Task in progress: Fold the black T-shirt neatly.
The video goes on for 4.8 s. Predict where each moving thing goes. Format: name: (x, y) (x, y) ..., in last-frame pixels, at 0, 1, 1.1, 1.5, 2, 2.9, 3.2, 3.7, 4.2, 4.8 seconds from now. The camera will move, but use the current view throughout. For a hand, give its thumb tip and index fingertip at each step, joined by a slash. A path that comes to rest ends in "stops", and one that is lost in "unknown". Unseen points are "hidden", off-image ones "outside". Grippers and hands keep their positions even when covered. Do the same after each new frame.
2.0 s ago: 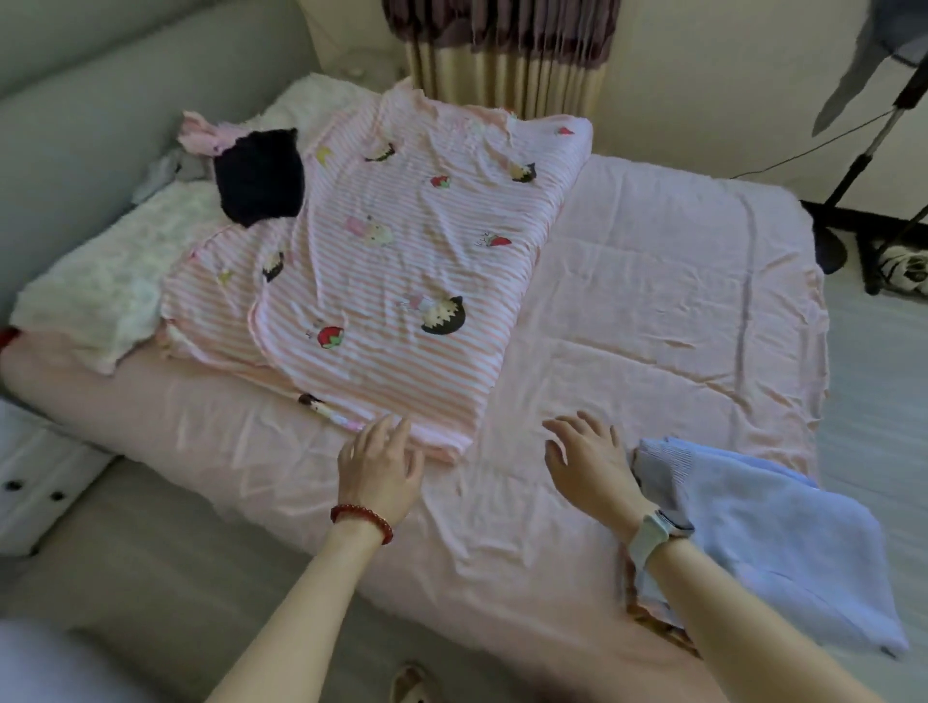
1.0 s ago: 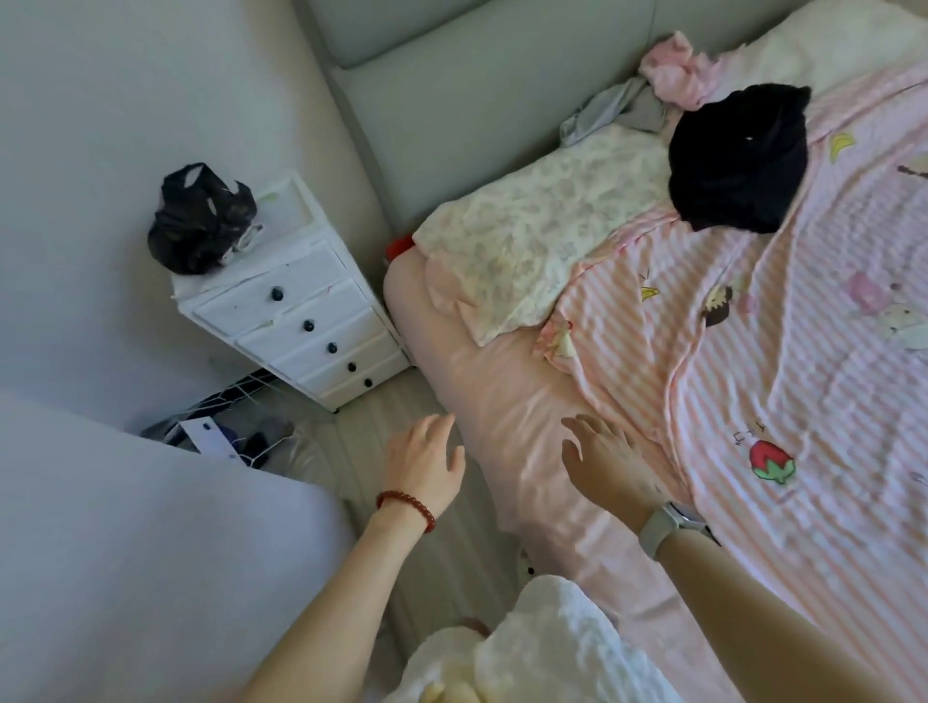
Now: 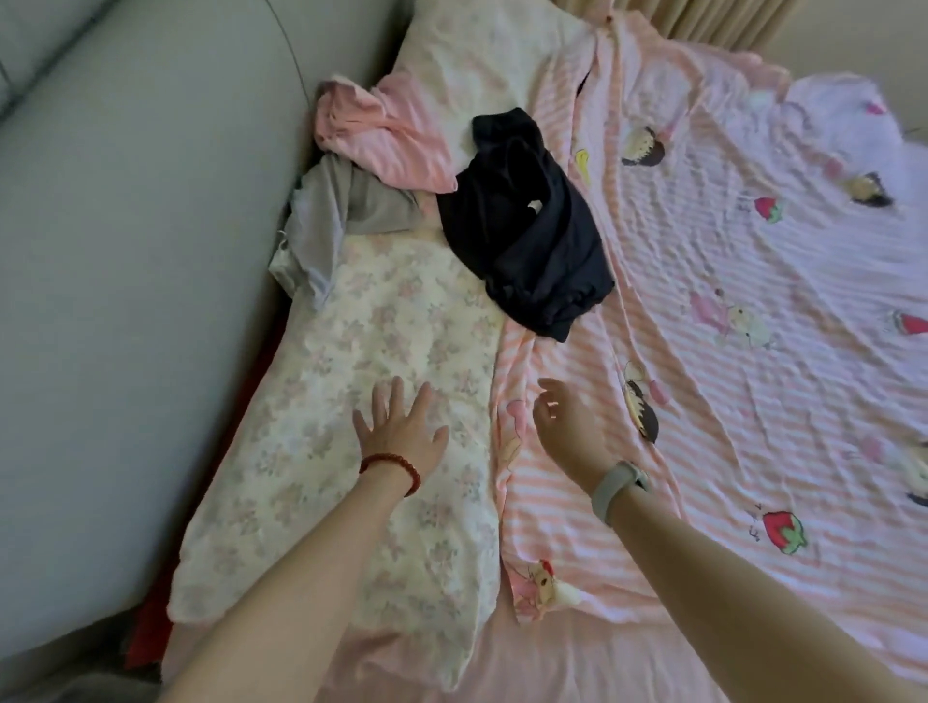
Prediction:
black T-shirt: (528, 228) (528, 228) (528, 228) (513, 397) (697, 537) outside outside outside (804, 476) (808, 492)
left hand: (443, 420)/(421, 377) (398, 433)/(392, 417) (399, 446)/(395, 427) (471, 444)/(461, 394) (701, 480)/(710, 491) (927, 616)/outside outside outside (747, 457)/(717, 437) (687, 489)/(684, 497)
right hand: (538, 396)/(537, 377) (600, 573)/(571, 551) (596, 546)/(586, 517) (565, 480)/(571, 455) outside outside outside outside (916, 540)/(912, 525) (923, 625)/(912, 627)

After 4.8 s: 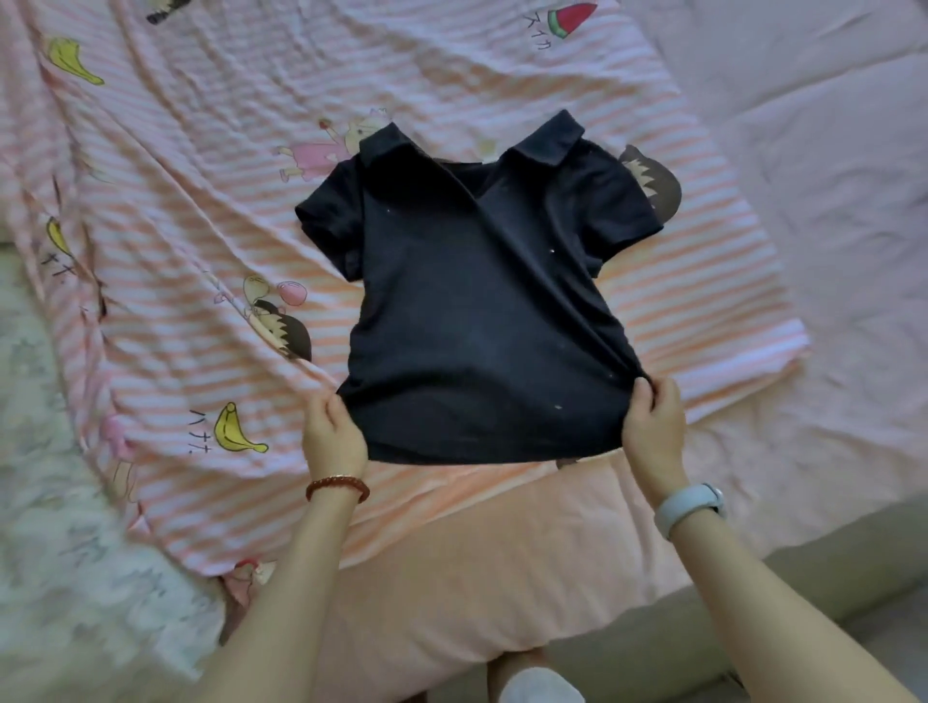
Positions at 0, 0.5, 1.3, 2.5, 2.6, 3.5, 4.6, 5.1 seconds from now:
black T-shirt: (483, 307) (490, 322) (500, 260) (487, 247) (487, 245) (494, 247) (385, 248) (425, 272)
left hand: (329, 395)/(344, 401) (392, 428)/(390, 438) (336, 279)/(342, 283) (338, 309)/(348, 308) (329, 307)/(340, 303) (487, 301)/(482, 254) (342, 265)/(324, 259) (366, 267)/(344, 241)
right hand: (641, 378)/(632, 386) (615, 425)/(610, 431) (666, 251)/(665, 251) (634, 268)/(629, 283) (640, 265)/(638, 280) (603, 226)/(625, 217) (444, 260)/(455, 240) (466, 271)/(473, 268)

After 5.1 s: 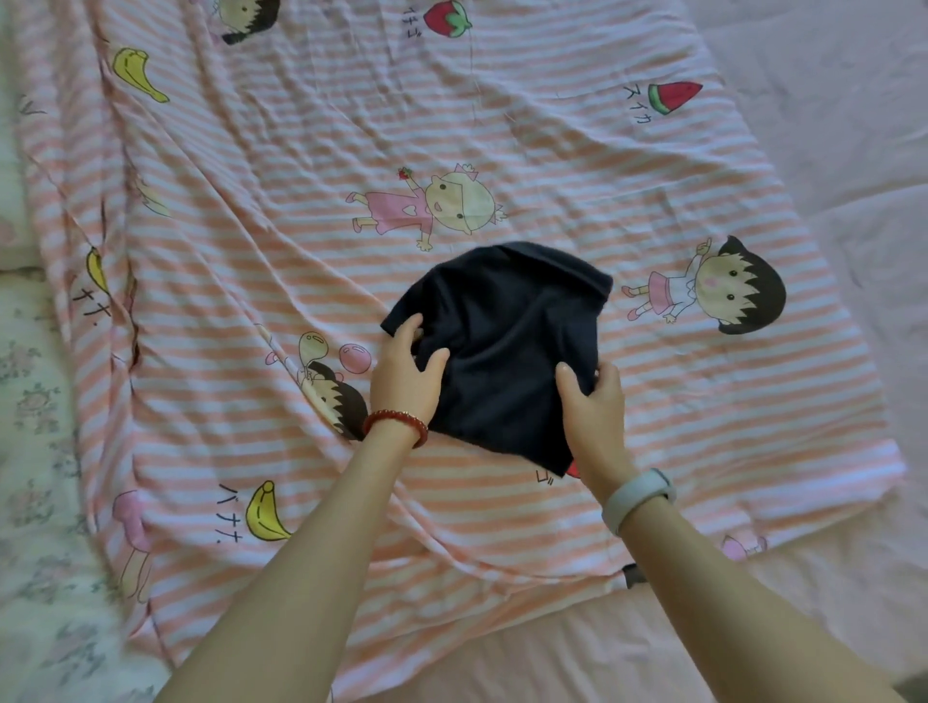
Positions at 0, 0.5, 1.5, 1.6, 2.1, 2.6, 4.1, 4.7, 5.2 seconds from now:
black T-shirt: (505, 352) (501, 358) (522, 400) (536, 420) outside outside outside outside outside
left hand: (443, 343)/(418, 308) (481, 392)/(432, 347) (439, 388)/(422, 329) (439, 398)/(455, 353) (483, 697)/(500, 599) outside outside outside outside
right hand: (559, 363)/(565, 360) (530, 282)/(539, 241) (587, 397)/(579, 346) (606, 407)/(601, 360) outside outside outside outside outside

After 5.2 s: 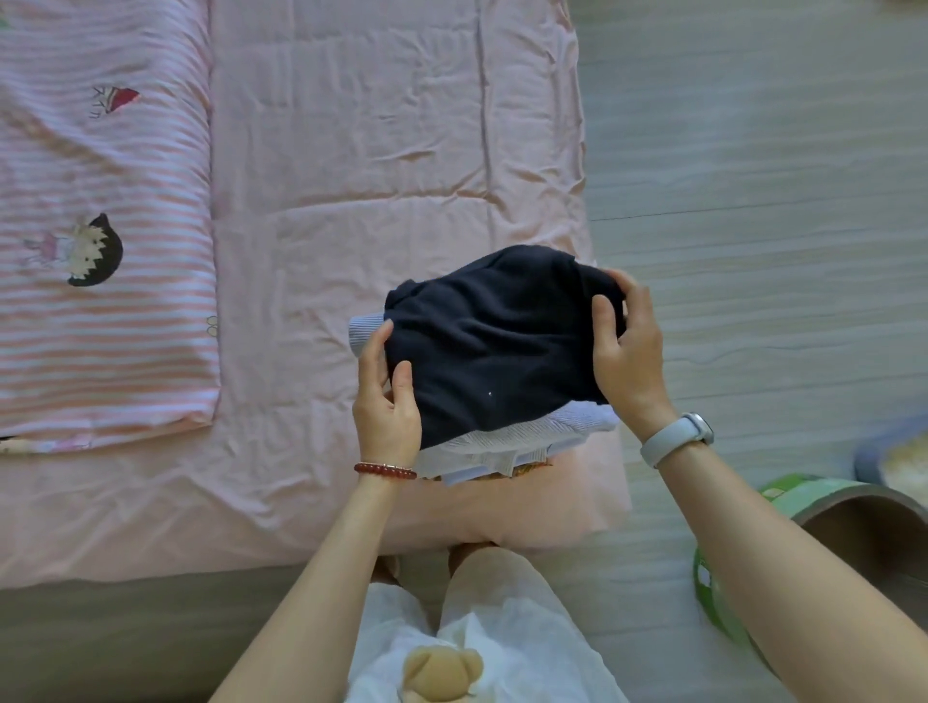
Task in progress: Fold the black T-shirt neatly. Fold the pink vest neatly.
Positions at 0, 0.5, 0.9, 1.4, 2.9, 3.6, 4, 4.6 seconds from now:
black T-shirt: (496, 342) (498, 364) (497, 360) (511, 369) stops
left hand: (403, 360)/(396, 321) (459, 366)/(455, 334) (497, 387)/(467, 328) (311, 398)/(289, 355) outside outside outside outside
right hand: (598, 296)/(596, 272) (544, 334)/(527, 304) (508, 359)/(504, 321) (398, 381)/(396, 358) outside outside outside outside

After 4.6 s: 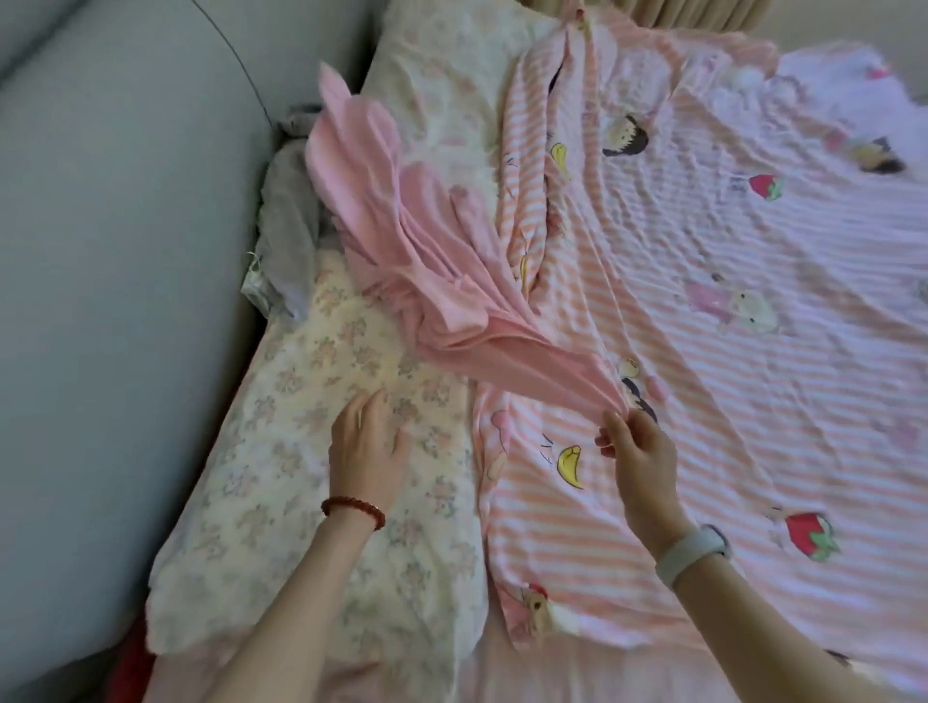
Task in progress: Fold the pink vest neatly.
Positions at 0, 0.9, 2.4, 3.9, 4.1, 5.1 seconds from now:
pink vest: (435, 275) (775, 563) outside outside outside hidden
left hand: (403, 422)/(385, 389) (777, 673)/(749, 614) unknown
right hand: (609, 414)/(601, 428) outside unknown

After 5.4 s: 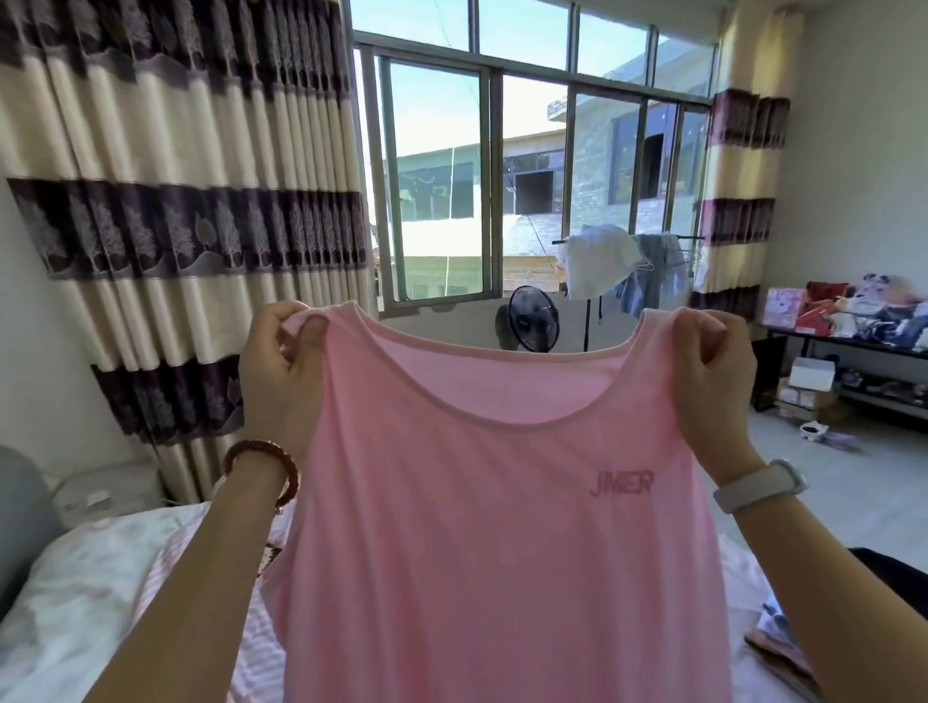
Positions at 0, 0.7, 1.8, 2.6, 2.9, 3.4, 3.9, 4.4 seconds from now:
pink vest: (500, 536) (456, 691) outside outside outside outside outside outside
left hand: (317, 309)/(312, 311) (365, 525)/(365, 525) outside outside outside outside outside outside
right hand: (683, 313)/(683, 319) (537, 514)/(533, 513) outside outside outside outside outside outside

